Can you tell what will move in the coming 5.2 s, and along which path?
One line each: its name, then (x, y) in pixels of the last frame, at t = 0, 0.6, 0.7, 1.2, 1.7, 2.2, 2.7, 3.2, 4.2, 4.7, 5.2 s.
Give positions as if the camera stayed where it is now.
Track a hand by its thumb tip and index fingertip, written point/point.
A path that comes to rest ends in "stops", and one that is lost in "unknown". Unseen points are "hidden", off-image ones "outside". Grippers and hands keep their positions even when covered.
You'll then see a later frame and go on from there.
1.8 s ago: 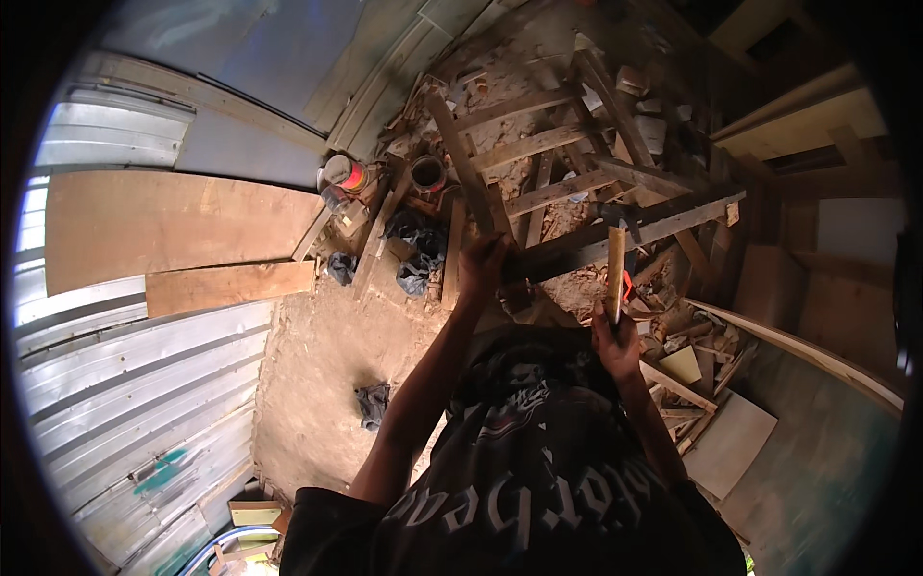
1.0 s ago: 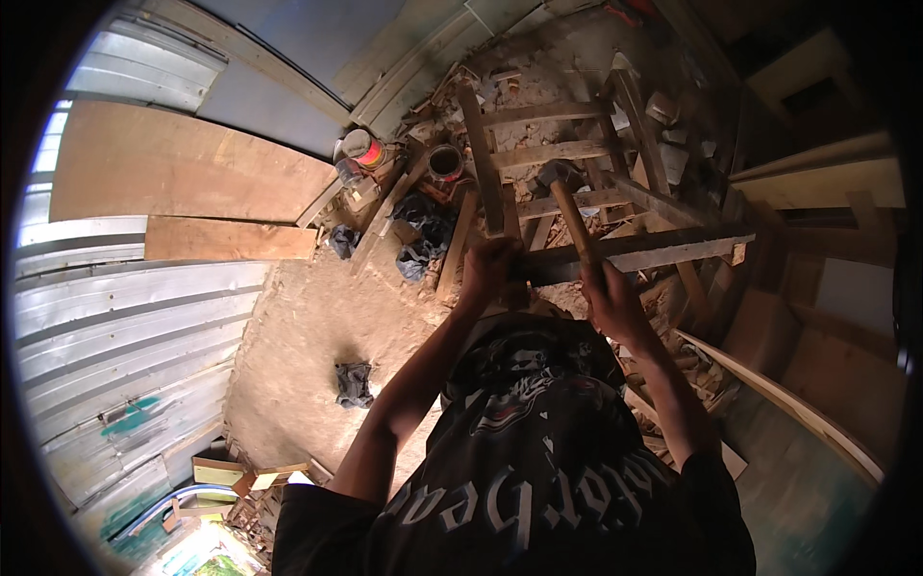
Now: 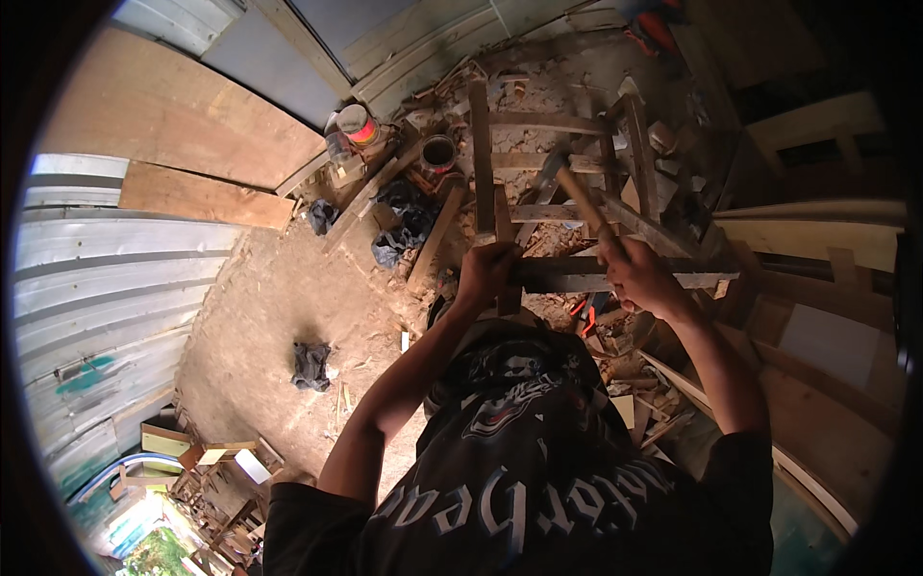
wooden-handled claw hammer: (583, 202) (570, 232) (568, 240) (593, 172) (593, 185) (563, 256) (564, 192) (525, 202) (523, 203) (579, 203) (557, 237)
dark wooden chair frame: (565, 206) (562, 207) (561, 207) (558, 204) (554, 200) (555, 200) (554, 193) (541, 186) (555, 184) (554, 193) (552, 203)
left hand: (517, 252)/(514, 248) (486, 251)/(507, 251) (481, 252)/(498, 247) (485, 257)/(498, 248) (484, 256)/(495, 247) (483, 259)/(500, 252) (523, 263)/(518, 258) (530, 271)/(522, 267) (530, 275)/(522, 271) (543, 282)/(522, 266) (545, 277)/(524, 263)
right hand: (605, 239)/(608, 267) (594, 266)/(601, 286) (593, 265)/(599, 286) (615, 220)/(616, 247) (609, 233)/(611, 258) (600, 288)/(607, 308) (572, 211)/(571, 235) (523, 208)/(529, 229) (530, 212)/(544, 228) (604, 233)/(608, 254) (595, 267)/(591, 248)

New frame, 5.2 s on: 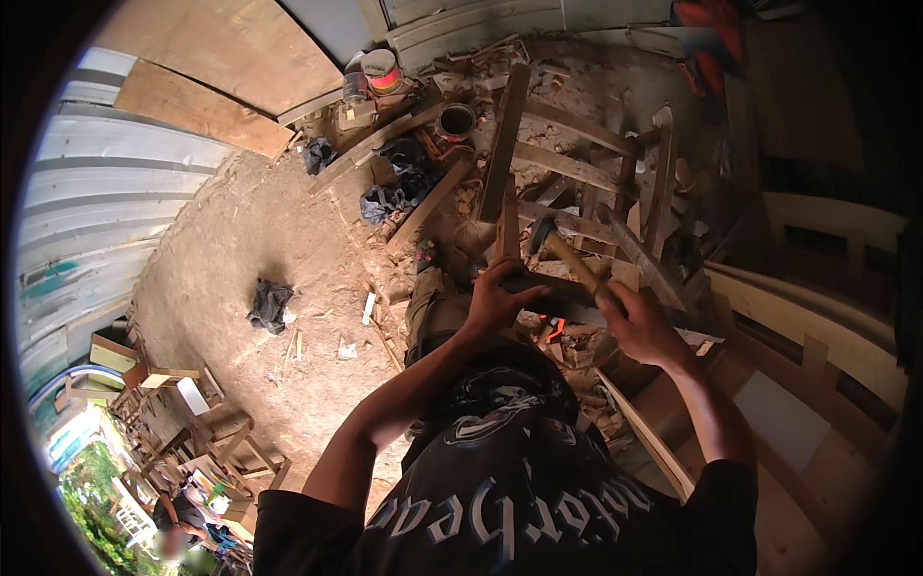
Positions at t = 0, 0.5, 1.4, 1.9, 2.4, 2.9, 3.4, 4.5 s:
wooden-handled claw hammer: (571, 259) (604, 221) (670, 188) (577, 281) (621, 247) (686, 218) (575, 305) (635, 237)
left hand: (543, 292)/(523, 271) (542, 295)/(522, 274) (489, 261)/(493, 241) (487, 262)/(491, 243) (488, 265)/(485, 244) (483, 266)/(481, 248) (481, 268)/(477, 250) (469, 268)/(484, 262)
right hand: (601, 303)/(601, 281) (624, 267)/(618, 253) (664, 244)/(657, 229) (608, 314)/(605, 312) (636, 301)/(630, 303) (653, 273)/(643, 283) (602, 335)/(601, 338) (634, 296)/(617, 297)

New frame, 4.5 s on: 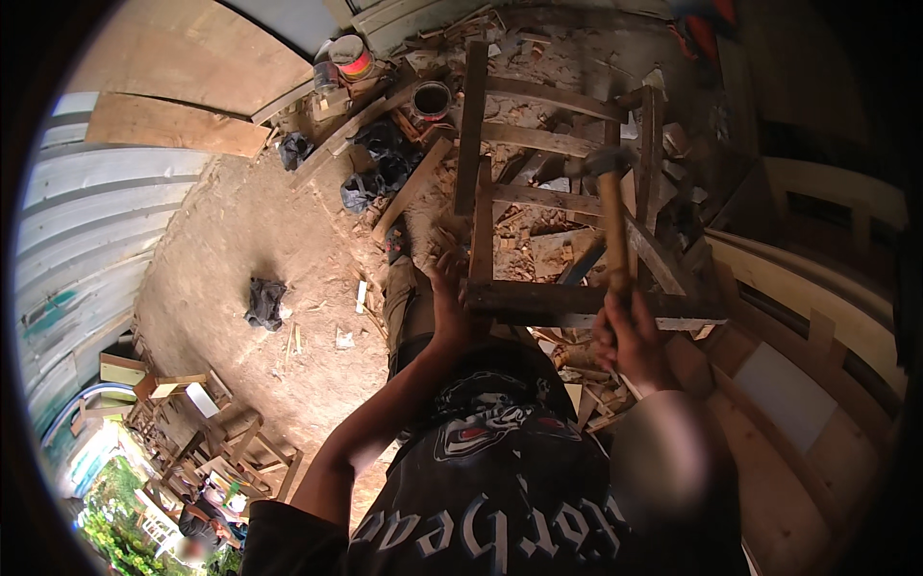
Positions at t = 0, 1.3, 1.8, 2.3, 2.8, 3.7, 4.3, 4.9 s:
wooden-handled claw hammer: (614, 223) (569, 283) (624, 248) (559, 315) (553, 287) (629, 177) (527, 322) (574, 268)
left hand: (434, 264)/(456, 253) (468, 284)/(505, 294) (471, 278)/(507, 289) (470, 274)/(513, 290) (476, 285)/(515, 295) (471, 281)/(514, 292) (472, 284)/(509, 294) (475, 290)/(508, 303)
right hand: (613, 292)/(596, 292) (600, 329)/(593, 367) (617, 328)/(595, 362) (589, 347)/(580, 367) (587, 339)/(586, 374) (642, 277)/(613, 324) (566, 365)/(568, 401) (587, 340)/(587, 384)

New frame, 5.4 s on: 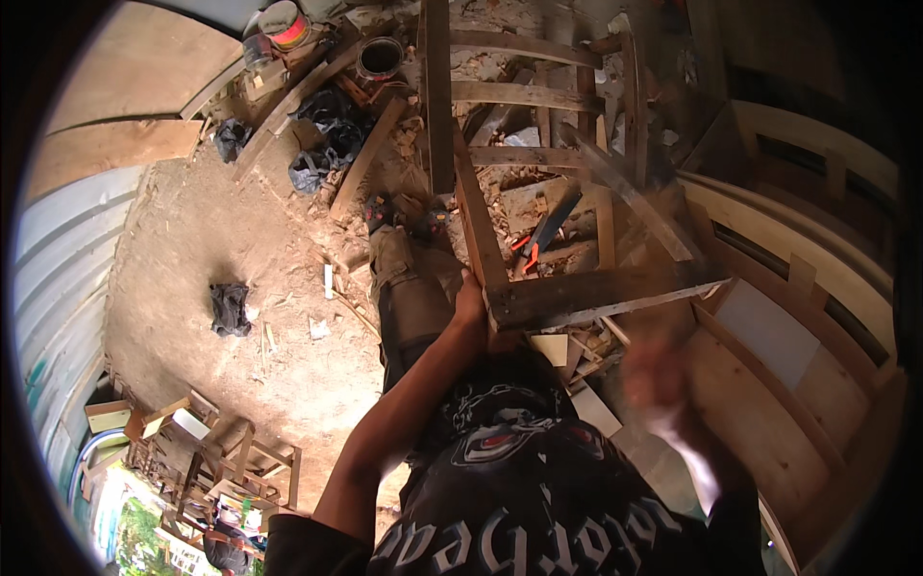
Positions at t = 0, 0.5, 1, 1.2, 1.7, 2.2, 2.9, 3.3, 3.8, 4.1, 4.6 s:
wooden-handled claw hammer: (645, 245) (659, 323) (586, 332) (560, 334) (508, 339) (483, 340) (458, 342) (463, 333) (471, 320) (476, 311) (429, 294)
dark wooden chair frame: (534, 160) (560, 167) (582, 180) (572, 180) (561, 190) (561, 190) (535, 174) (554, 185) (408, 166) stops
left hand: (468, 266)/(511, 271) (455, 207)/(454, 211) (559, 301)/(559, 256) (568, 305)/(559, 253) (564, 232)/(536, 210) (573, 241)/(543, 217) (548, 308)/(538, 255) (496, 298)/(503, 265) (380, 285)/(381, 275) (325, 296)/(319, 287) (276, 278)/(280, 293)
right hand: (645, 333)/(632, 366) (623, 353)/(602, 360) (450, 396)/(437, 394) (425, 369)/(415, 374) (485, 347)/(472, 360) (454, 304)/(453, 318) (445, 351)/(436, 364) (464, 355)/(458, 368) (466, 340)/(473, 351) (470, 332)/(482, 343) (416, 318)/(420, 340)

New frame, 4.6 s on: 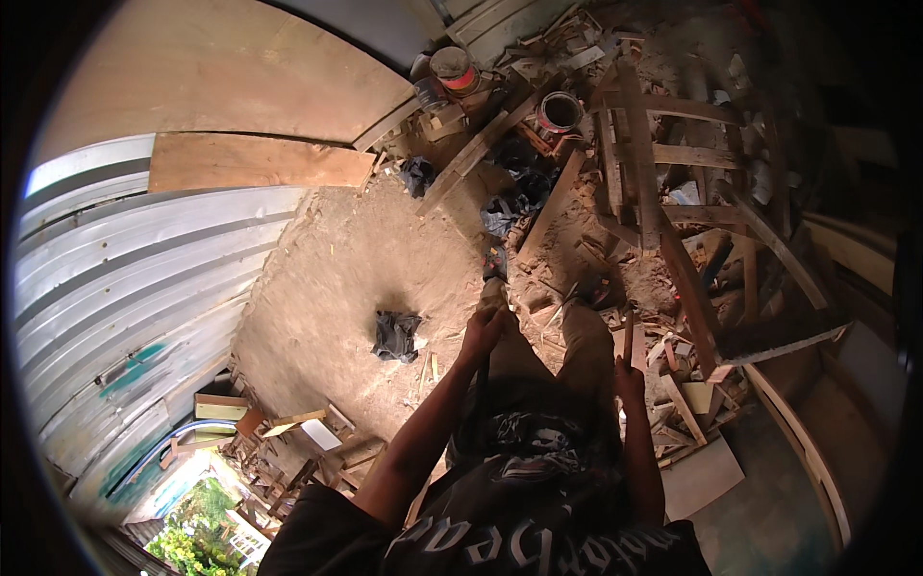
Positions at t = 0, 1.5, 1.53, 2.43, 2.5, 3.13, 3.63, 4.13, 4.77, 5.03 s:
wooden-handled claw hammer: (629, 336) (548, 282) (548, 281) (547, 278) (545, 278) stops
left hand: (503, 310)/(502, 324) (514, 203)/(512, 197) (514, 203)/(512, 197) (497, 211)/(496, 206) (492, 213)/(490, 209) (490, 224)/(489, 224) (494, 225)/(493, 229) (492, 227)/(492, 227) (490, 222)/(489, 220) (485, 224)/(484, 223)
right hand: (616, 356)/(615, 377) (538, 297)/(542, 307) (539, 297)/(543, 306) (539, 295)/(541, 303) stops

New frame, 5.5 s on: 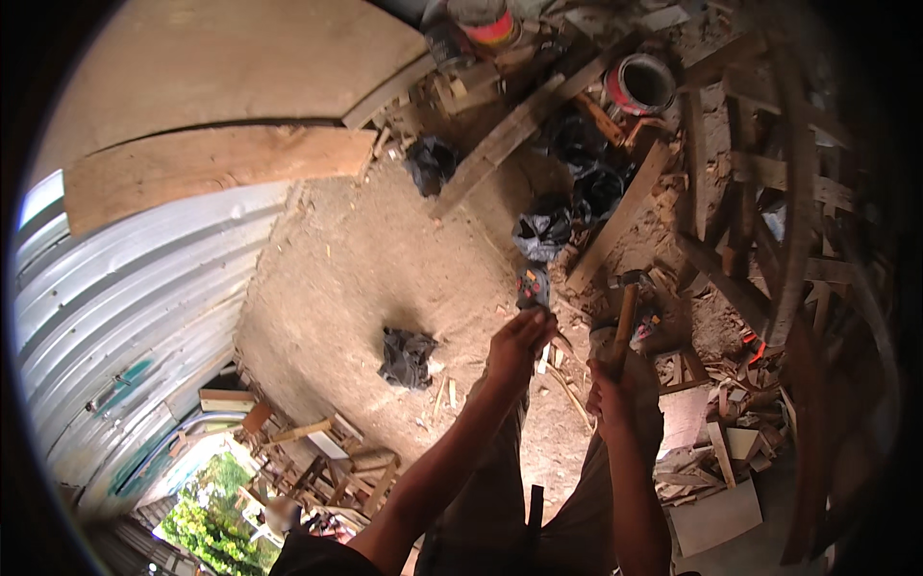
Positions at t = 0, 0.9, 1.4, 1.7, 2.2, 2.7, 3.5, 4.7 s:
wooden-handled claw hammer: (625, 320) hidden hidden hidden hidden hidden (879, 221) hidden
dark wooden chair frame: (800, 266) (800, 266) (800, 266) (800, 266) (800, 266) (799, 263) (715, 251) (778, 222)
left hand: (538, 317)/(544, 312) outside outside outside (837, 425)/(826, 445) (793, 383)/(792, 379) (674, 171)/(663, 184) unknown
right hand: (591, 364)/(595, 374) outside unknown

